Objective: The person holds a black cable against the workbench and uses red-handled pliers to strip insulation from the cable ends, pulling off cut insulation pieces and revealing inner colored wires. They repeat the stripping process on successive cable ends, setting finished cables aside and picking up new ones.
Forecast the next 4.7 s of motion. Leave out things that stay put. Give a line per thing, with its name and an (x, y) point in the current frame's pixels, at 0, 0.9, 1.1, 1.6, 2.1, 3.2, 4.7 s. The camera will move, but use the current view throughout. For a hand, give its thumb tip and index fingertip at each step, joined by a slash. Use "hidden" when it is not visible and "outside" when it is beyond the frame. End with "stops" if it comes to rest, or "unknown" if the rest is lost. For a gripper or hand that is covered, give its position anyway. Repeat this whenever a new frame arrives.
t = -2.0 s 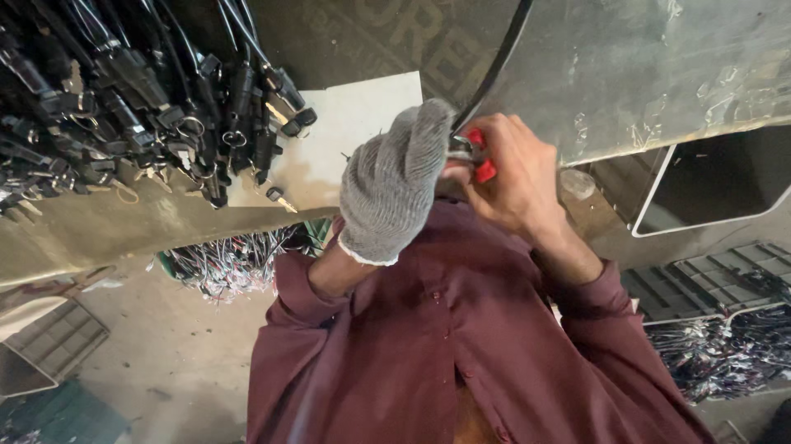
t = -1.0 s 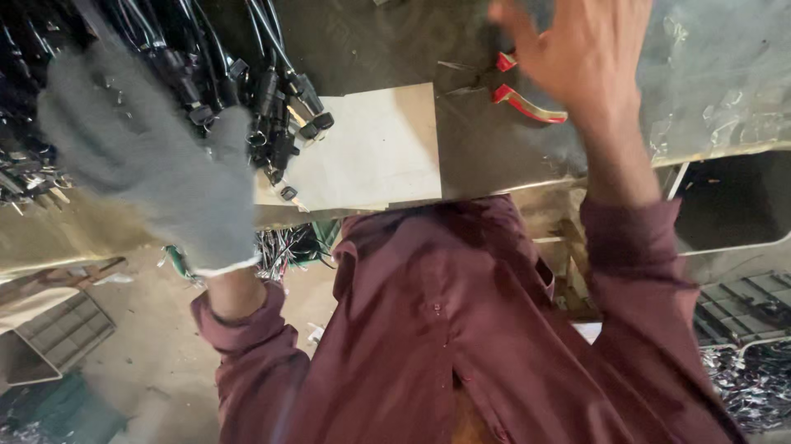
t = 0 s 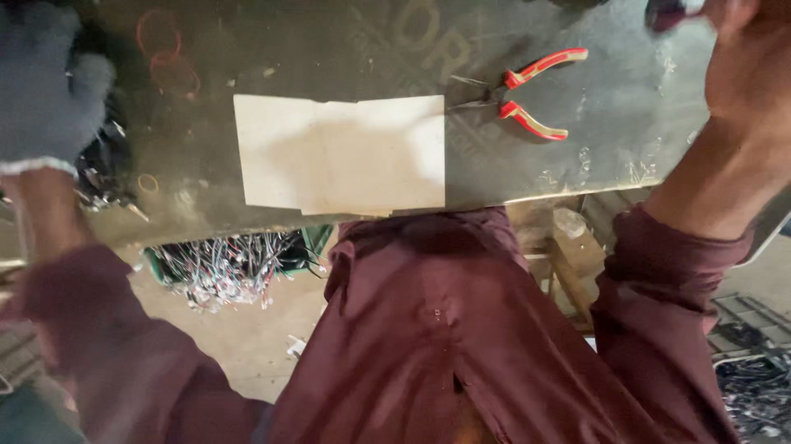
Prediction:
pile of black key switches with cables: (62, 154) (93, 122) stops
black cable with key switch: (674, 12) (384, 231) (420, 214) (474, 173) (409, 137) (418, 134) (445, 90)
left hand: (82, 48)/(59, 1) (434, 165)/(454, 140) (401, 182)/(403, 145) (515, 251)/(532, 225) (452, 136)/(449, 125) (473, 174)/(464, 141) (435, 129)/(447, 108)
right hand: outside/(718, 6) (419, 251)/(414, 233) (424, 235)/(432, 220) (595, 258)/(534, 232) (627, 25)/outside (486, 179)/(485, 139) (476, 137)/(529, 77)

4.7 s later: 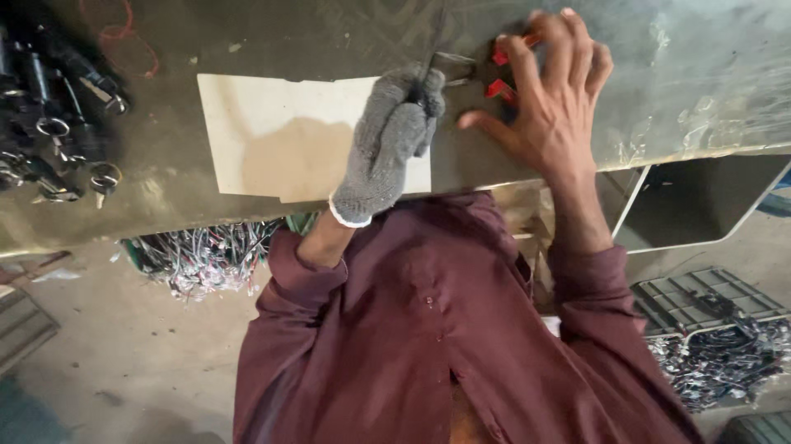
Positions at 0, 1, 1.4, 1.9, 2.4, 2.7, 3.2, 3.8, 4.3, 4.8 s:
red-handled pliers: (498, 73) (473, 139) (477, 158) (489, 165) (478, 167) (493, 173) (481, 165) (486, 168) (482, 108) (482, 108)
black cable with key switch: (428, 68) (486, 132) (476, 130) (480, 127) (490, 124) (516, 156) (489, 130) (510, 145) (112, 77) (112, 77)
left hand: (418, 111)/(430, 87) (439, 205)/(433, 127) (447, 181)/(429, 116) (446, 176)/(435, 123) (452, 191)/(446, 118) (460, 216)/(467, 149) (450, 184)/(448, 117) (470, 213)/(468, 139) (157, 135)/(46, 77) (486, 150)/(466, 78)
right hand: (462, 119)/(517, 52) (447, 139)/(465, 120) (452, 158)/(479, 128) (468, 167)/(492, 151) (464, 164)/(480, 152) (461, 153)/(477, 139) (461, 165)/(476, 148) (433, 145)/(465, 140) unknown

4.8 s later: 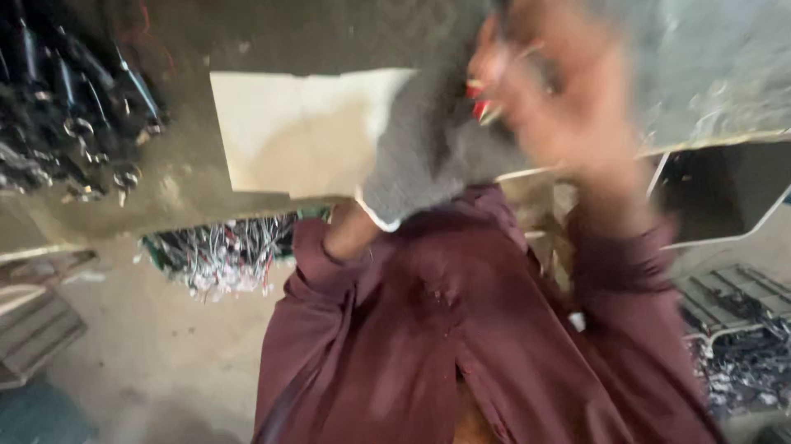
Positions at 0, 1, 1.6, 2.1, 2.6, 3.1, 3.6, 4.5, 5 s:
red-handled pliers: (477, 100) (477, 100) (477, 100) (477, 100) (477, 100) (477, 100) (477, 100) (477, 105) (500, 121)
black cable with key switch: (501, 31) (475, 79) (422, 193) (416, 148) (390, 164) (405, 98) (392, 102) (458, 73) (498, 121)
left hand: (488, 139)/(466, 68) (521, 202)/(516, 148) (445, 159)/(461, 170) (445, 149)/(448, 118) (467, 165)/(456, 137) (457, 141)/(455, 104) (454, 170)/(464, 135) (436, 118)/(445, 98) (445, 153)/(443, 107)
right hand: (516, 38)/(524, 38) (538, 130)/(526, 83) outside (457, 138)/(482, 86) (481, 139)/(476, 113) (474, 143)/(454, 120) (458, 161)/(435, 136) (470, 124)/(494, 67) (464, 125)/(480, 108)

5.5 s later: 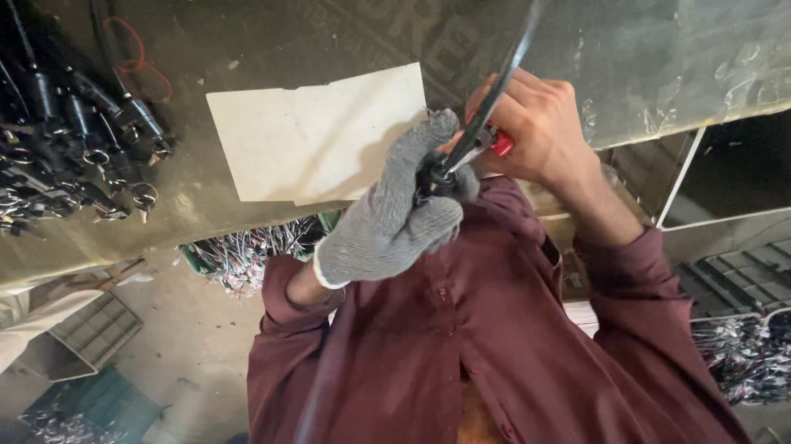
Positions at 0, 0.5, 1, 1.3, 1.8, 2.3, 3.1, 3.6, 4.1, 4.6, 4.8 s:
red-handled pliers: (491, 136) (483, 151) (506, 156) (502, 160) (505, 165) (511, 167) (479, 143) (498, 63) stops
black cable with key switch: (476, 126) (482, 128) (507, 137) (497, 133) (513, 146) (507, 130) (481, 104) (106, 69) stops
black cable with key switch: hidden hidden hidden hidden hidden hidden hidden hidden hidden (367, 203) (389, 174)
left hand: (447, 209)/(433, 127) (471, 189)/(441, 122) (480, 185)/(466, 125) (485, 190)/(461, 127) (485, 201)/(472, 140) (445, 171)/(457, 136) (463, 169)/(449, 103) (173, 114)/(67, 67) (474, 120)/(451, 46) (446, 141)/(464, 114) (346, 143)/(367, 107)
right hand: (455, 143)/(482, 115) (471, 153)/(478, 124) (473, 145)/(503, 138) (486, 166)/(496, 136) (489, 168)/(500, 148) (501, 165)/(514, 150) (466, 143)/(469, 119) (474, 40)/outside unknown

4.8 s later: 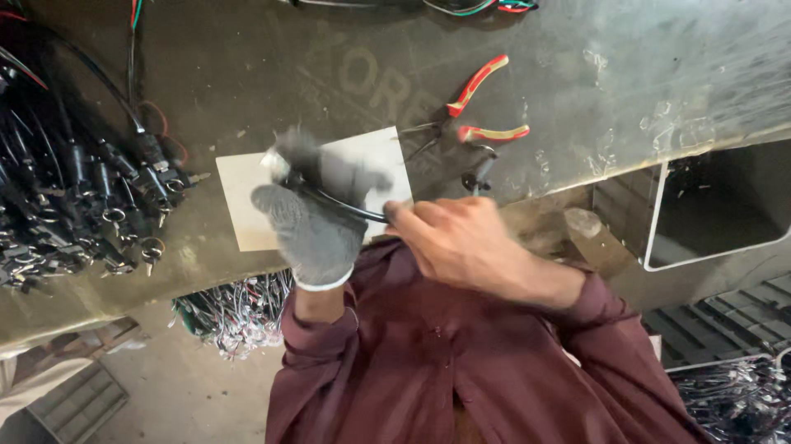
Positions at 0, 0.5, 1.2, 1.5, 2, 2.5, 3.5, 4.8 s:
red-handled pliers: (461, 121) (461, 121) (461, 121) (461, 121) (461, 121) (461, 121) (461, 121) (453, 183)
black cable with key switch: (371, 216) (472, 262) (361, 166) (345, 190) (340, 180) (370, 174) (394, 125) (426, 155)
left hand: (332, 190)/(350, 161) (479, 274)/(488, 269) (401, 187)/(396, 160) (404, 206)/(388, 168) (414, 187)/(391, 160) (418, 197)/(398, 157) (415, 166)/(414, 135) (431, 215)/(405, 161)
right hand: (403, 231)/(407, 209) (645, 199)/(535, 232) (433, 182)/(420, 167) (434, 193)/(434, 159) (426, 187)/(423, 161) (433, 195)/(420, 189) (417, 197)/(437, 135) (447, 194)/(454, 168)

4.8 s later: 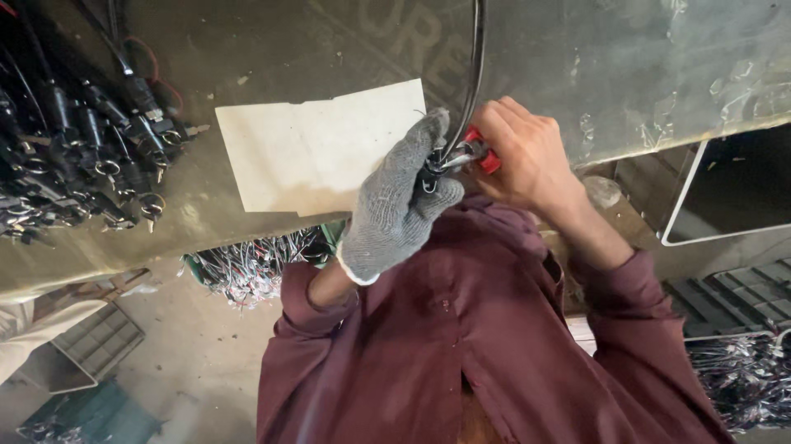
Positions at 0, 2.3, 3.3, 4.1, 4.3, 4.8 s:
red-handled pliers: (481, 149) (481, 83) stops
black cable with key switch: (466, 121) (151, 52) stops
black cable with key switch: hidden (489, 31) (419, 156) (419, 96) (379, 134) (385, 168)
left hand: (458, 187)/(434, 124) (454, 120)/(439, 70) (348, 145)/(368, 122) (396, 143)/(426, 122) (437, 139)/(421, 111) (456, 163)/(442, 140)
right hand: (472, 160)/(484, 131) outside/(473, 1) (436, 169)/(454, 148) (542, 76)/(503, 39) (450, 157)/(448, 123) (464, 155)/(463, 118)

